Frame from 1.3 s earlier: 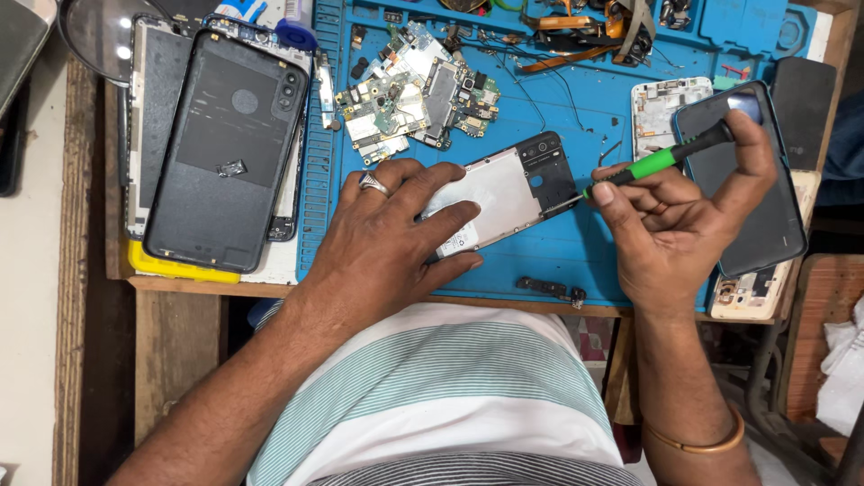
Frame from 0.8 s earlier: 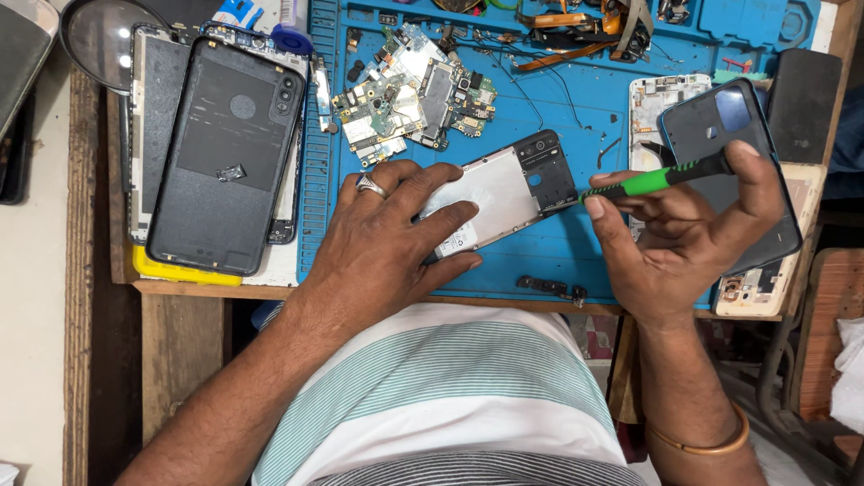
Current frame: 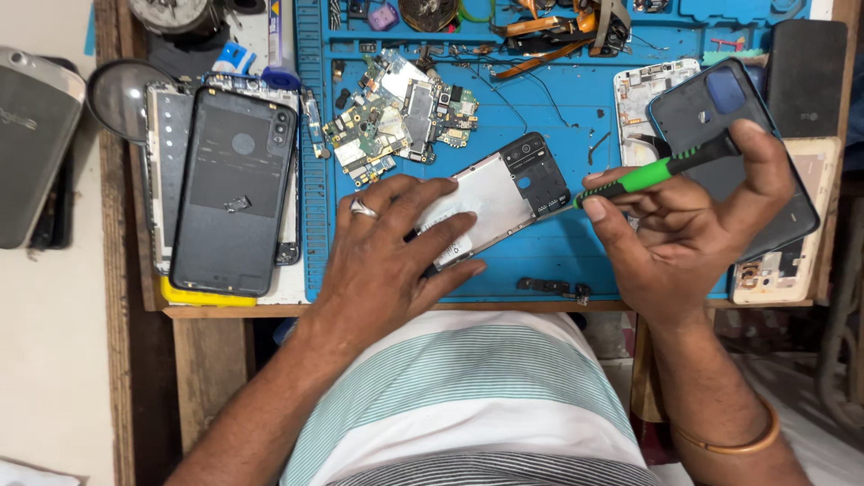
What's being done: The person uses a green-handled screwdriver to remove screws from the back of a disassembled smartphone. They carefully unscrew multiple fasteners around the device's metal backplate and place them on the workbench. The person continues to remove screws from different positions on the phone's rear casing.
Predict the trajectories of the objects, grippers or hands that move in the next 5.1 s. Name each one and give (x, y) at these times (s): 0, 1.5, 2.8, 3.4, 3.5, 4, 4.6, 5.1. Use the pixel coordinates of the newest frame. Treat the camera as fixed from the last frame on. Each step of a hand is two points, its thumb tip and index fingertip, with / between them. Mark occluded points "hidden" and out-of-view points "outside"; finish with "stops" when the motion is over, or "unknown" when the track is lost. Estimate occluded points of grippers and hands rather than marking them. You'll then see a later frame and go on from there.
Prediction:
green and black screwdriver: (643, 177) (658, 157) (690, 175) (664, 164) (656, 166) (656, 168) (661, 172) (649, 181)
disassembled smartphone with silver backplate: (481, 208) (489, 204) (497, 213) (497, 213) (495, 204) (484, 208) (488, 207) (495, 205)
left hand: (479, 272)/(469, 224) (479, 244)/(474, 224) (530, 148)/(524, 139) (496, 180)/(496, 147) (492, 220)/(479, 171) (490, 267)/(470, 195) (488, 263)/(475, 186) (492, 261)/(474, 187)
right hand: (603, 204)/(729, 134) (626, 177)/(733, 110) (669, 180)/(784, 127) (643, 183)/(754, 125) (630, 183)/(741, 132) (629, 182)/(740, 140) (630, 178)/(746, 138) (594, 197)/(710, 156)

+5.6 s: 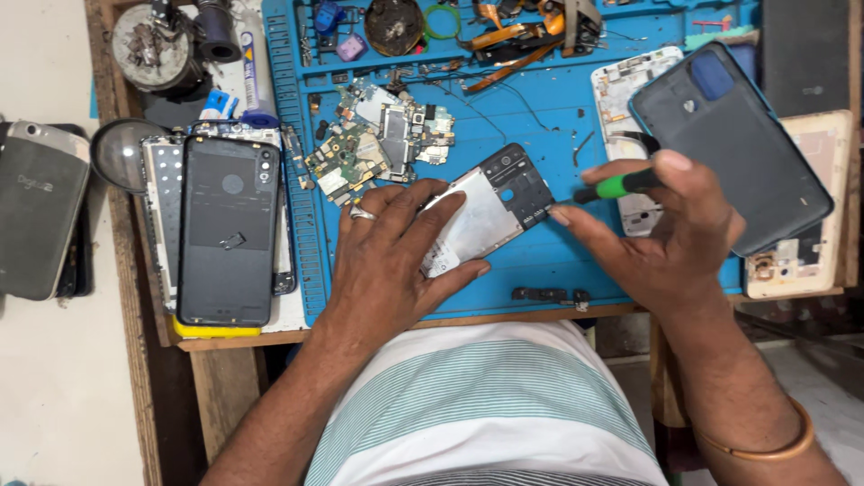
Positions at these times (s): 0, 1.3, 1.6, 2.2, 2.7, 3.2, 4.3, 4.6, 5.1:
green and black screwdriver: (610, 188) (626, 164) (625, 160) (642, 155) (630, 158) (631, 160) (618, 180) (613, 182) (626, 162)
right hand: (562, 206)/(662, 152) (579, 193)/(685, 121) (584, 189)/(696, 115) (600, 180)/(725, 103) (591, 187)/(701, 110) (592, 185)/(701, 110) (572, 210)/(671, 153) (579, 200)/(667, 147) (584, 193)/(696, 118)

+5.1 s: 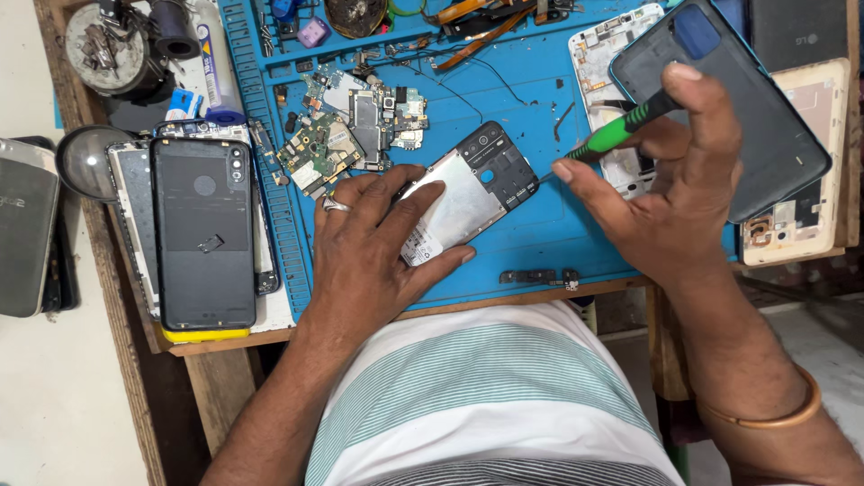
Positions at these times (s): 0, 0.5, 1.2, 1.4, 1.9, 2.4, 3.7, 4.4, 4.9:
green and black screwdriver: (607, 136) (609, 140) (655, 98) (653, 92) (661, 88) (687, 90) (573, 165) (538, 205) (547, 205)
disassembled smartphone with silver backplate: (459, 201) (460, 200) (458, 202) (463, 203) (463, 203) (463, 203) (428, 228) stops
left hand: (468, 262)/(435, 190) (468, 262)/(436, 191) (475, 256)/(445, 193) (511, 197)/(499, 149) (542, 146)/(544, 118) (524, 142)/(528, 115) (491, 275)/(472, 165) stops
right hand: (568, 172)/(675, 83) (554, 183)/(675, 81) (611, 143)/(751, 66) (611, 143)/(748, 66) (618, 139)/(760, 65) (640, 142)/(794, 75) (543, 192)/(628, 109) (524, 221)/(558, 186) (527, 221)/(572, 175)

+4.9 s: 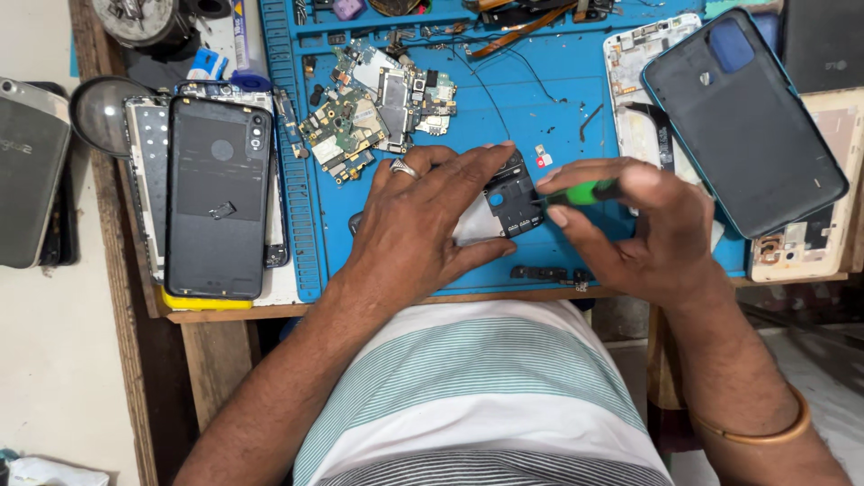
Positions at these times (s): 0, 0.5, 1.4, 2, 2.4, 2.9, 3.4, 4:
green and black screwdriver: (583, 193) (599, 168) (602, 163) (606, 159) (603, 161) (587, 172) (595, 170) (596, 169)
right hand: (555, 211)/(620, 162) (545, 190)/(656, 123) (568, 188)/(664, 115) (575, 187)/(675, 109) (570, 187)/(671, 110) (554, 193)/(635, 134) (543, 199)/(654, 130) (550, 195)/(654, 113)

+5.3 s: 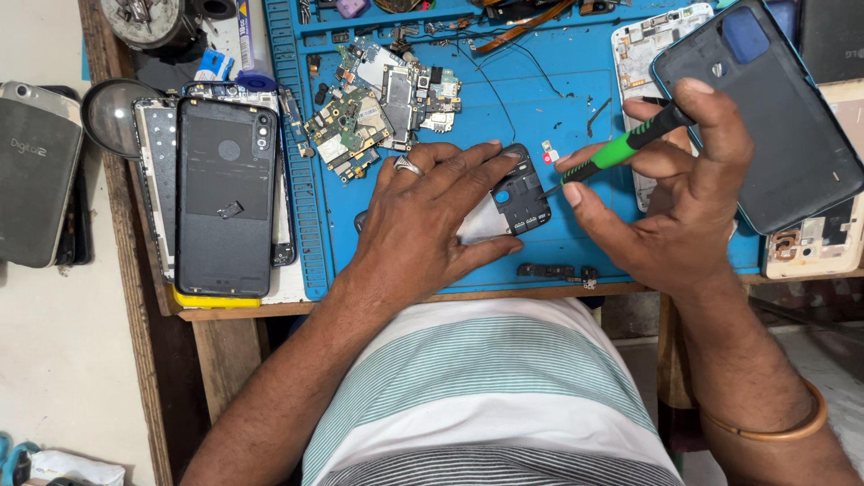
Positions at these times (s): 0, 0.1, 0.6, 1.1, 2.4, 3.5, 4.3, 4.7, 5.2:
green and black screwdriver: (613, 153) (612, 152) (601, 166) (598, 170) (612, 151) (616, 140) (618, 134) (629, 125) (627, 133)
right hand: (573, 182)/(684, 101) (572, 184)/(678, 98) (568, 189)/(665, 119) (559, 197)/(649, 122) (571, 187)/(661, 102) (574, 181)/(598, 144) (577, 174)/(679, 72) (583, 168)/(709, 62) (581, 170)/(701, 74)

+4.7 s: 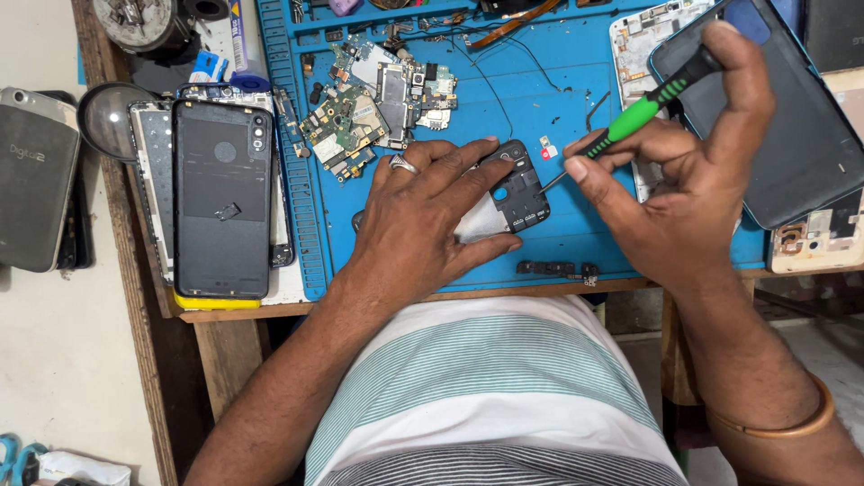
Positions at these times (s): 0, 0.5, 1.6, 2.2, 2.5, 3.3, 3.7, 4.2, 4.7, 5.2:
green and black screwdriver: (630, 120) (629, 129) (699, 113) (759, 95) (755, 96) (774, 92) (650, 144) (596, 163) (565, 179) (579, 166)
disassembled smartphone with silver backplate: (455, 205) (454, 205) (455, 208) (457, 209) (459, 210) (464, 226) (462, 213) (449, 214) (451, 216) (458, 212)
left hand: (515, 255)/(503, 169) (515, 256)/(501, 170) (530, 214)/(539, 193) (537, 204)/(531, 177) (544, 193)/(526, 177) (571, 119)/(569, 106) (499, 219)/(483, 151) (483, 264)/(466, 172) (486, 263)/(472, 176) (493, 258)/(484, 173)
right hand: (584, 164)/(712, 55) (581, 167)/(704, 67) (621, 156)/(647, 133) (674, 148)/outside (667, 139)/(833, 48) (683, 137)/(825, 77) (599, 175)/(681, 120) (556, 195)/(592, 149) (535, 200)/(616, 137) (546, 185)/(635, 126)

